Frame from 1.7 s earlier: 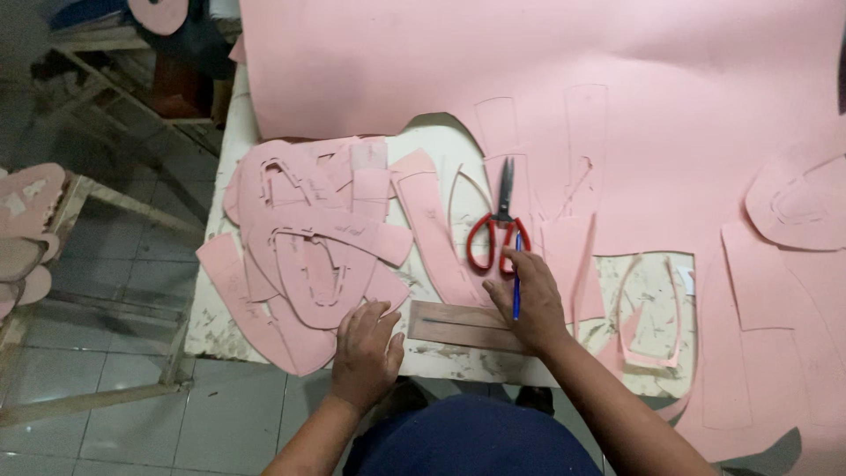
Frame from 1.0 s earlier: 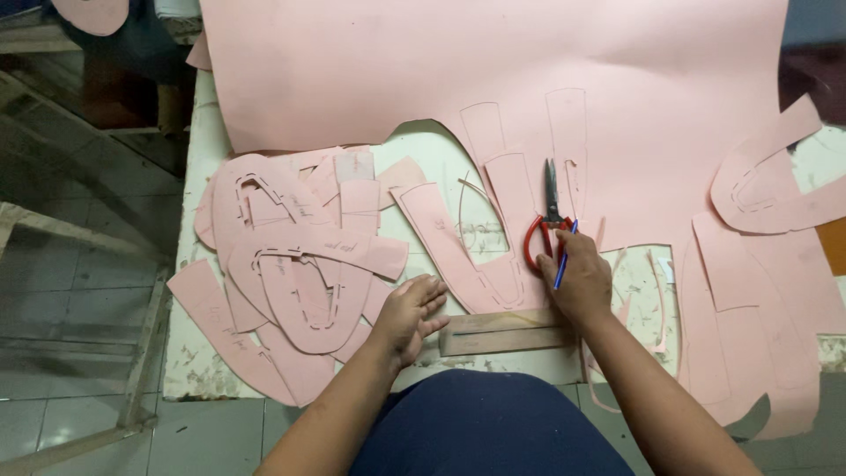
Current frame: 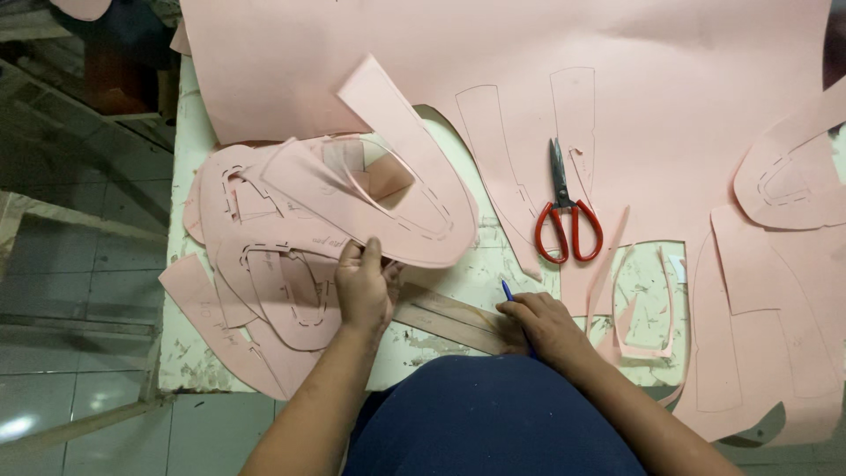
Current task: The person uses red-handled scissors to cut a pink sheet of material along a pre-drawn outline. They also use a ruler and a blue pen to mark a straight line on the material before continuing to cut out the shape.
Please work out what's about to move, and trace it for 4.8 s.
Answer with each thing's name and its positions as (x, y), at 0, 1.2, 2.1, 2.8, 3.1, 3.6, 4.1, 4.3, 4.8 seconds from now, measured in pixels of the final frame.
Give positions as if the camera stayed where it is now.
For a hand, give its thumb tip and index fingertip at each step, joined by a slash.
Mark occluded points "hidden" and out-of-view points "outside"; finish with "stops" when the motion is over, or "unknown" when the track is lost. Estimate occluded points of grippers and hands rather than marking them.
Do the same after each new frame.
blue pen: (514, 307) (534, 311) (554, 331) (648, 295) (541, 271) (493, 258) (578, 230) (591, 222) (484, 293)
wide beige ruler: (456, 321) (486, 295) (521, 302) (578, 254) (462, 245) (417, 246) (408, 239) (429, 237) (446, 213)
U-shaped pink piece marked 39: (390, 218) (344, 263) (380, 279) (419, 256) (428, 232) (435, 211) (443, 216) (456, 216) (471, 191)
left hand: (373, 234)/(383, 236) (291, 257)/(303, 248) (312, 242)/(326, 236) (390, 177)/(386, 169) (403, 186)/(384, 160) (437, 274)/(411, 231) (442, 286)/(425, 243) (445, 282)/(432, 240) (447, 261)/(429, 217)
right hand: (500, 348)/(500, 305) (515, 339)/(521, 302) (529, 333)/(543, 307) (613, 283)/(628, 268) (507, 265)/(515, 248) (472, 263)/(472, 236) (552, 230)/(562, 215) (564, 219)/(574, 209) (486, 336)/(461, 287)

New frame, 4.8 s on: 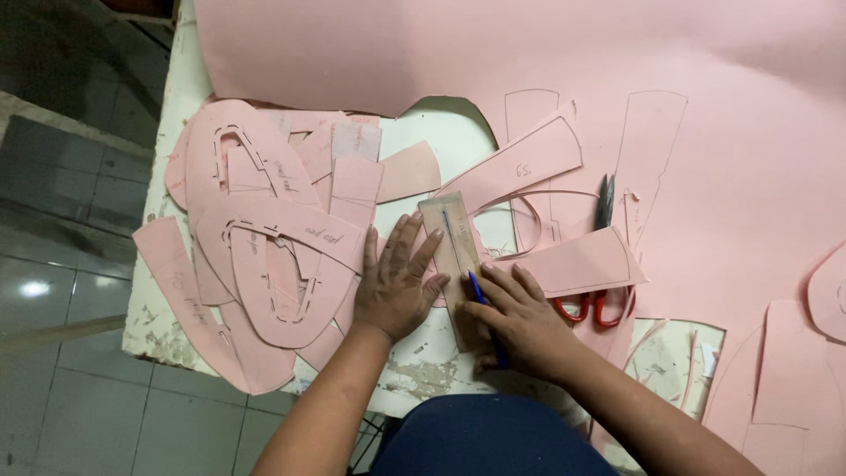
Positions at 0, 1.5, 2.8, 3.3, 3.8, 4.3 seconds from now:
blue pen: (485, 315) (517, 322) (517, 325) (519, 308) (515, 257) (509, 259)
U-shaped pink piece marked 39: (496, 238) (491, 244) (489, 243) (485, 240) (483, 223) (483, 223)
left hand: (453, 272)/(444, 220) (460, 290)/(429, 224) (459, 287)/(450, 235) (460, 285)/(453, 234) (462, 286)/(456, 234) (460, 284)/(465, 238)
right hand: (476, 360)/(462, 303) (502, 330)/(488, 306) (498, 334)/(486, 308) (499, 318)/(488, 276) (493, 252)/(487, 235) (487, 256)/(481, 234)

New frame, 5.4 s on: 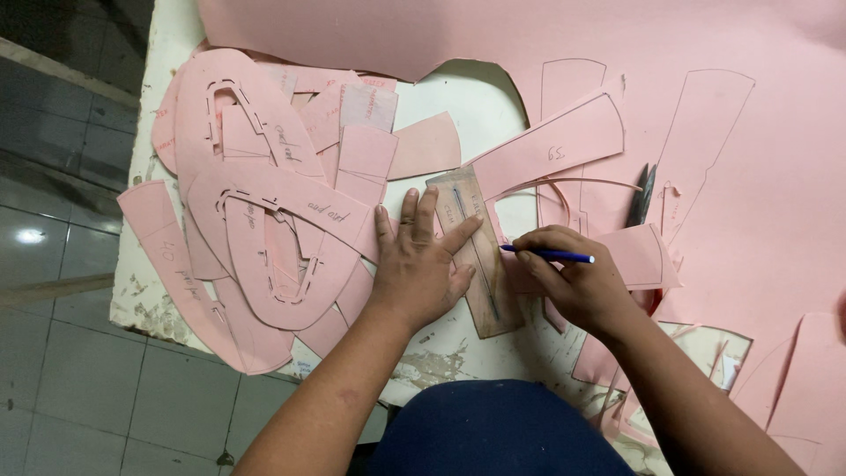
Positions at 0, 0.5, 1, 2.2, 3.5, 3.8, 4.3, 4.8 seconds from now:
red-handled scissors: (640, 212) (640, 212) (640, 212) (640, 212) (640, 212) (623, 261) (622, 277) (551, 361)
blue pen: (547, 254) (552, 262) (537, 235) (497, 295) (578, 244) stops
wide beige ruler: (475, 251) (478, 249) (478, 250) (483, 268) (782, 175) stops
U-shaped pink piece marked 39: (500, 222) (500, 224) (499, 209) (499, 229) (322, 230) (351, 241) (354, 211) (408, 211)
left hand: (471, 269)/(477, 219) (469, 270)/(477, 220) (469, 270)/(477, 219) (421, 245)/(421, 238) (250, 239)/(258, 234) (303, 271)/(312, 236) (325, 259)/(308, 215) (368, 251)/(363, 204)
right hand: (526, 258)/(519, 246) (525, 267)/(519, 255) (511, 238)/(507, 218) (465, 328)/(496, 253) (562, 231)/(584, 215) (581, 297)/(626, 271) (610, 321)/(602, 294) (547, 380)/(530, 347)

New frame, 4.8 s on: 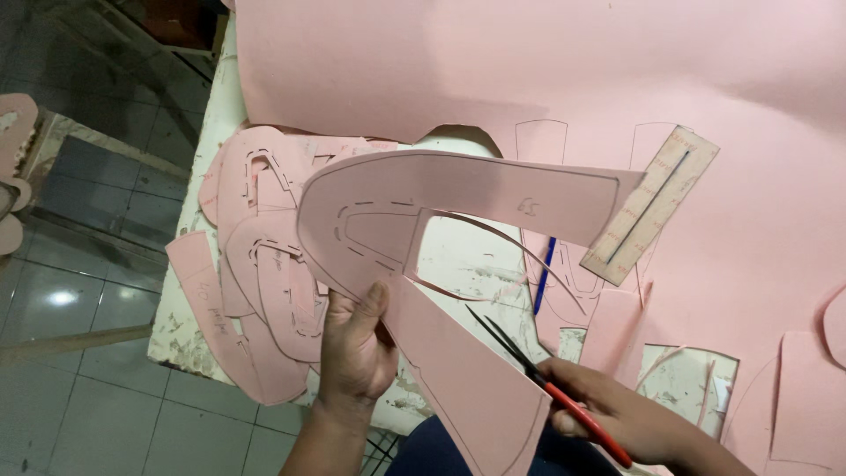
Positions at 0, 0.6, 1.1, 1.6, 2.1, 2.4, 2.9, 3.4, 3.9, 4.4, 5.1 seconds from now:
red-handled scissors: (539, 378) (485, 317) (478, 309) (489, 290) (493, 297) (499, 283) (495, 289) (497, 275) (495, 281) (517, 337) (508, 338)
U-shaped pink piece marked 39: (410, 251) (480, 273) (480, 276) (481, 270) (488, 272) (471, 259) (484, 266) (472, 257) (472, 259) (463, 255) (455, 256)
left hand: (376, 285)/(371, 246) (440, 314)/(439, 283) (434, 303)/(443, 290) (421, 302)/(423, 277) (435, 303)/(447, 296) (444, 311)/(457, 297) (441, 309)/(451, 293) (449, 313)/(470, 308) (449, 317)/(469, 312) (445, 317)/(462, 309) (441, 314)/(454, 301)
right hand: (547, 409)/(533, 381) (505, 365)/(480, 333) (516, 358)/(504, 352) (515, 359)/(508, 359) (517, 357)/(512, 365) (521, 354)/(519, 366) (522, 353)/(526, 373) (526, 353)/(537, 384) (517, 370)/(518, 379) (502, 363)/(508, 370) (501, 366)/(490, 358)

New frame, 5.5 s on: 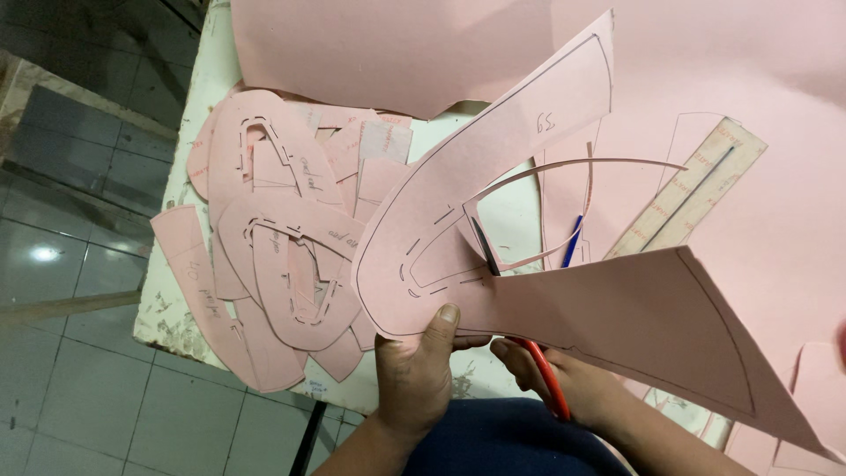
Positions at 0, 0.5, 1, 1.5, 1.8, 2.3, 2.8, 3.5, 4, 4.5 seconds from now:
red-handled scissors: (522, 337) (532, 338) (511, 286) (508, 286) (508, 286) (510, 295) (515, 302) (516, 306) (516, 309) (539, 335)
U-shaped pink piece marked 39: (467, 245) (474, 246) (487, 263) (483, 264) (482, 263) (482, 283) (489, 296) (494, 303) (494, 304) (435, 239)
left hand: (450, 309)/(465, 296) (448, 303)/(458, 304) (440, 315)/(458, 301) (436, 314)/(445, 281) (437, 315)/(445, 283) (420, 300)/(404, 236) (433, 311)/(419, 250) (438, 318)/(422, 256) (434, 317)/(419, 257) (386, 294)/(374, 241)
right hand: (507, 355)/(496, 348) (510, 349)/(510, 363) (528, 363)/(529, 362) (523, 346)/(529, 370) (519, 345)/(529, 372) (529, 339)/(524, 355) (518, 334)/(512, 337) (515, 334)/(509, 334) (512, 337)/(510, 337) (545, 353)/(512, 348)

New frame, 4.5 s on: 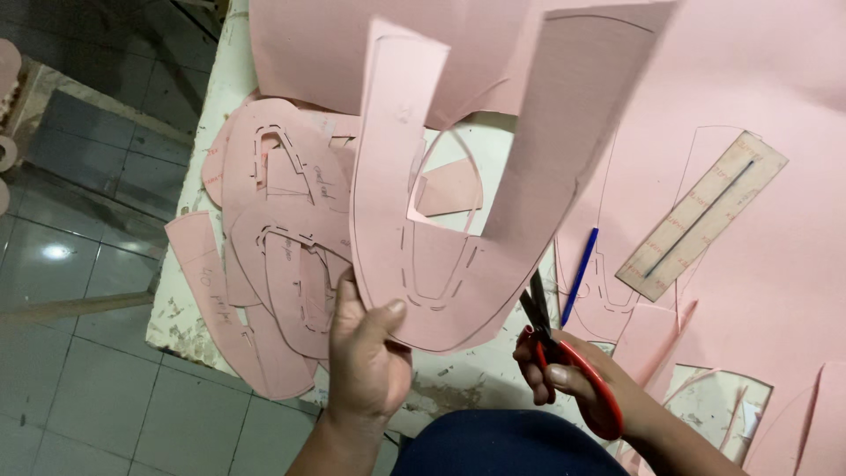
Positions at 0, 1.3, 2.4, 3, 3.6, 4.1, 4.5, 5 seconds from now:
red-handled scissors: (550, 346) (632, 270) hidden (655, 280) (671, 274) (554, 328) (538, 329) (531, 330)
U-shaped pink piece marked 39: (447, 249) (499, 218) (413, 209) (513, 317) (520, 315) (414, 176) (453, 173) (480, 173)
left hand: (398, 303)/(385, 249) (406, 285)/(449, 264) (402, 314)/(406, 280) (441, 286)/(446, 288) (442, 290)/(431, 273) (413, 252)/(413, 229) (442, 273)/(446, 243) (469, 289)/(473, 259)
right hand: (557, 366)/(522, 359) (586, 311)/(603, 291) unknown

